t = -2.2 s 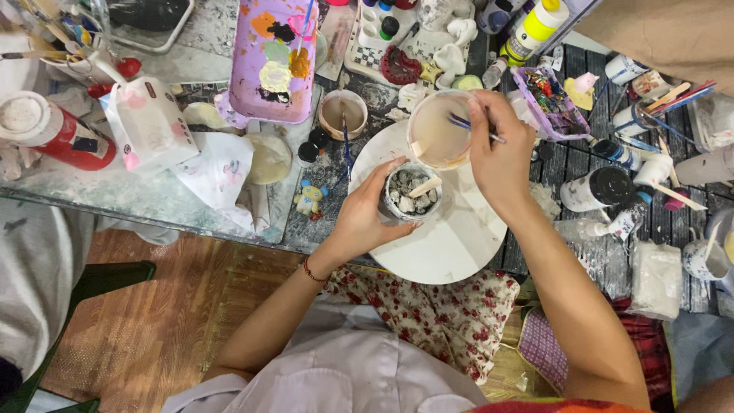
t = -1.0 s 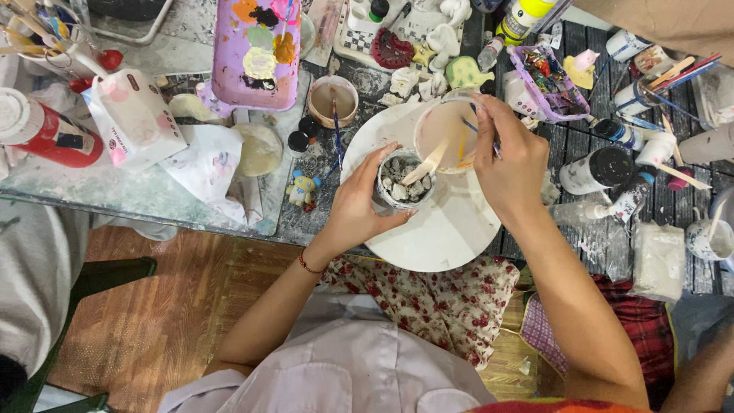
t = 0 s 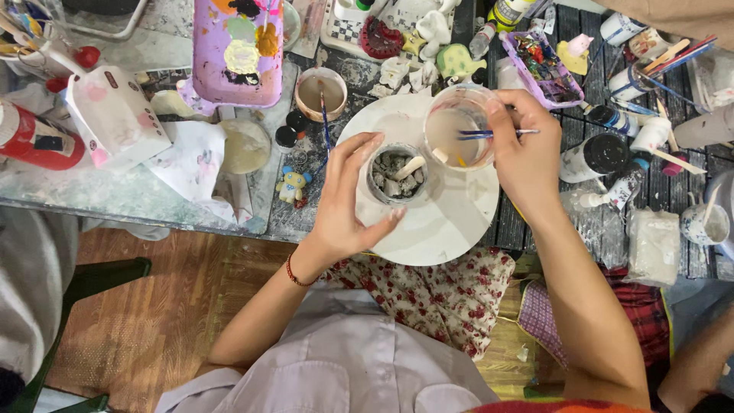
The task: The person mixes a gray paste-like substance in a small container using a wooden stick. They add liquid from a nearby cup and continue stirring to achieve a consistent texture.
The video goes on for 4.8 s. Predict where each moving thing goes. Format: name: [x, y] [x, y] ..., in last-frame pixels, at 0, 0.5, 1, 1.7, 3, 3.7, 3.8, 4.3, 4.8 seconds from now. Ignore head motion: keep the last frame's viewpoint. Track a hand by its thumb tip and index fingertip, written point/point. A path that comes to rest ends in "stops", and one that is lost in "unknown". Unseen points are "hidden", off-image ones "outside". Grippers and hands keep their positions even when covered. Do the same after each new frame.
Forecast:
wooden sculpting stick: [408, 169] [408, 169] [408, 169] [408, 169] [409, 162] [367, 172] [367, 171] [371, 167] [381, 153]
wooden stirring stick: [442, 155] hidden hidden [511, 100] [466, 161] [381, 154] [382, 158] [411, 174] [439, 181]
left hand: [400, 210]/[378, 138] [447, 160]/[458, 135] [399, 165]/[411, 139] [378, 175]/[388, 148] [395, 176]/[395, 160] [371, 182]/[368, 169] [373, 181]/[368, 167] [381, 179]/[373, 164] [388, 163]/[384, 144]
right hand: [491, 102]/[483, 101] [494, 117]/[539, 84] [465, 158]/[447, 138] [536, 98]/[548, 75] [484, 168]/[501, 145] [380, 155]/[391, 142] [381, 165]/[388, 141] [440, 220]/[441, 210] [476, 196]/[474, 187]

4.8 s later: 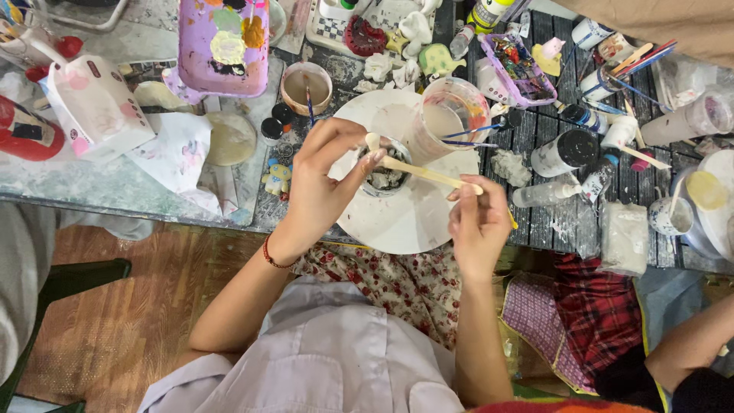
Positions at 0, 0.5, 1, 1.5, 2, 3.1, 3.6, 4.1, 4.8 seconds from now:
small container of gray paste: [385, 169] [385, 169] [385, 169] [385, 169] [385, 169] [385, 169] [385, 169] [385, 169] [410, 184]
wooden sculpting stick: [375, 147] [361, 137] [368, 141] [373, 140] [369, 138] [357, 132] [283, 185] [284, 165] [285, 138]
wooden stirring stick: [430, 174] [420, 175] [409, 168] [421, 178] [415, 159] [395, 173] [396, 170] [396, 179] [477, 215]
left hand: [381, 157]/[377, 139] [366, 141]/[350, 137] [372, 142]/[355, 135] [377, 146]/[366, 133] [370, 145]/[361, 132] [363, 135]/[349, 129] [293, 200]/[281, 193] [267, 176]/[256, 152] [422, 218]/[397, 144]
right hand: [465, 188]/[463, 179] [441, 197]/[447, 179] [430, 199]/[437, 179] [439, 198]/[442, 188] [429, 179]/[431, 173] [417, 204]/[412, 187] [424, 201]/[423, 184] [420, 203]/[424, 191] [500, 225]/[505, 224]

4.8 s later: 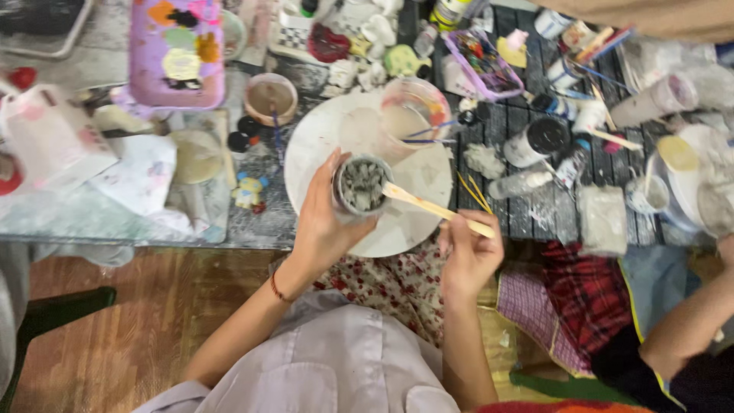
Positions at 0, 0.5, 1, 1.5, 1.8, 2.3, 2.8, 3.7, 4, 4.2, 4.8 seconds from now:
small container of gray paste: [362, 186] [474, 263] [475, 283] [476, 292] [480, 291] [474, 292] [475, 289] [477, 287] [471, 285] stops
wooden stirring stick: [436, 209] [540, 290] [499, 297] [492, 287] [495, 294] [487, 281] [488, 267] [489, 270] [493, 261] stops
left hand: [380, 218]/[340, 148] [481, 290]/[481, 227] [478, 308]/[491, 254] [479, 318]/[493, 258] [483, 315]/[494, 258] [484, 306]/[489, 259] [481, 307]/[489, 257] [485, 304]/[491, 254] [480, 302]/[489, 254] [479, 303]/[488, 254] [475, 309]/[490, 258]
right hand: [458, 216]/[464, 215] [581, 315]/[564, 308] [575, 347]/[535, 338] [574, 344]/[531, 332] [568, 377]/[526, 354] [543, 336]/[506, 331] [533, 299]/[509, 311] [541, 305]/[510, 317] [541, 285]/[515, 306] [539, 276]/[518, 299] [539, 297]/[510, 309]

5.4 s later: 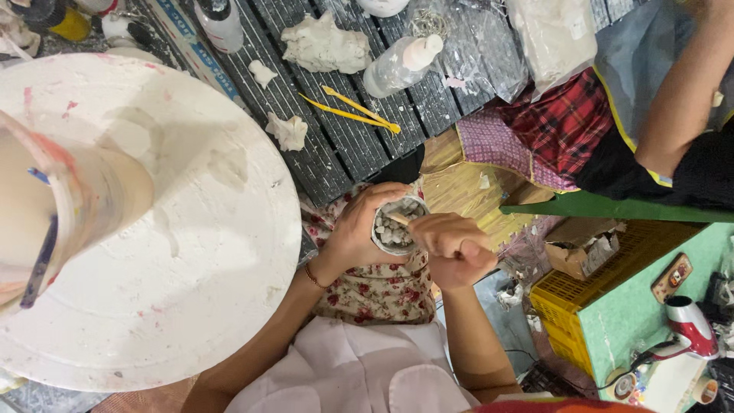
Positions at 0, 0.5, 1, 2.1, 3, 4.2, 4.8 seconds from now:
wooden stirring stick: [400, 219] [392, 227] [391, 227] [399, 245] [418, 235] [409, 228] [402, 231]
left hand: [411, 256]/[398, 196] [416, 256]/[398, 193] [416, 254]/[395, 191] [417, 253]/[395, 196] [420, 250]/[400, 195] [417, 259]/[409, 197] [405, 259]/[412, 198]
right hand: [488, 243]/[458, 255] [465, 264]/[441, 279] [461, 262]/[443, 271] [492, 277]/[459, 288] [511, 280]/[465, 288] [477, 255]/[466, 266] [469, 226]/[464, 243]

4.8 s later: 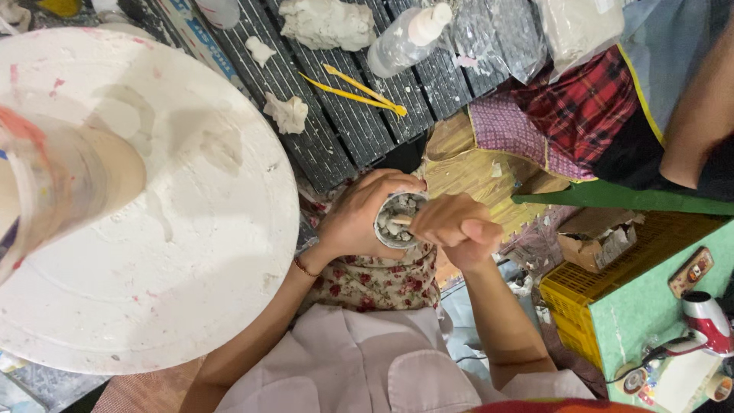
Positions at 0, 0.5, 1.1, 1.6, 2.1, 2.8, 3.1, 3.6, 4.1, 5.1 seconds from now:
small container of gray paste: [401, 219] [405, 217] [410, 216] [410, 211] [410, 211] [410, 211] [414, 210] [412, 203] [417, 204] [412, 212]
wooden stirring stick: [403, 221] [401, 224] [422, 231] [412, 229] [415, 219] [409, 216] [407, 219] [415, 214] [413, 220] [408, 230]
left hand: [407, 250]/[415, 187] [409, 246]/[418, 186] [418, 243]/[409, 185] [423, 242]/[409, 181] [425, 244]/[409, 180] [427, 239]/[409, 180] [426, 241]/[417, 181] [428, 232]/[410, 174] [424, 227]/[415, 176] [426, 239]/[410, 183]
right hand: [474, 219]/[469, 236] [453, 228]/[446, 243] [518, 272]/[471, 277] [494, 310]/[456, 297] [477, 288]/[444, 277] [492, 254]/[455, 260] [475, 244]/[448, 251] [476, 282]/[449, 268] [452, 276]/[432, 266] [510, 267]/[466, 268]

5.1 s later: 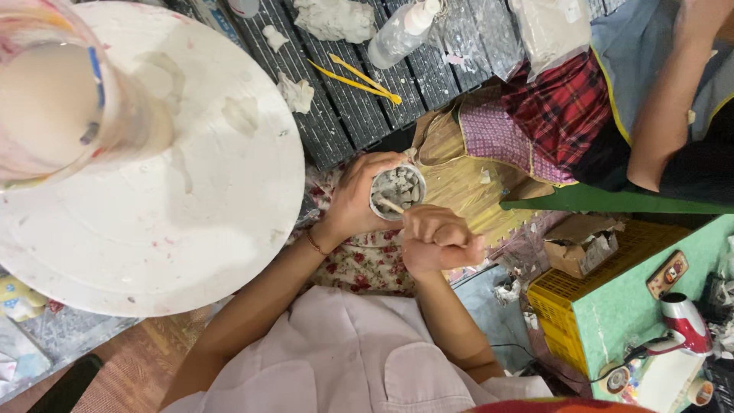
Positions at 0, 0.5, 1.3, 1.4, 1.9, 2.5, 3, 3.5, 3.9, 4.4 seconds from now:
small container of gray paste: [397, 190] [399, 190] [401, 185] [402, 183] [406, 178] [401, 183] [403, 218] [215, 279] [114, 317] [114, 301]
wooden stirring stick: [392, 206] [403, 208] [399, 196] [398, 194] [393, 180] [400, 189] [414, 213] [273, 261] [179, 270] [108, 312]
left hand: [409, 219]/[395, 161] [410, 219]/[398, 159] [415, 213]/[399, 154] [415, 212]/[400, 151] [405, 202]/[400, 149] [415, 208]/[396, 152] [421, 259]/[398, 178] [271, 306]/[163, 238] [192, 328]/[5, 284] [181, 314]/[35, 278]
right hand: [484, 239]/[445, 244] [496, 258]/[452, 254] [493, 257]/[451, 245] [478, 261]/[438, 247] [459, 261]/[418, 236] [499, 240]/[453, 232] [558, 309]/[486, 285] [388, 295]/[349, 279] [305, 278]/[294, 272] [159, 307]/[200, 280]

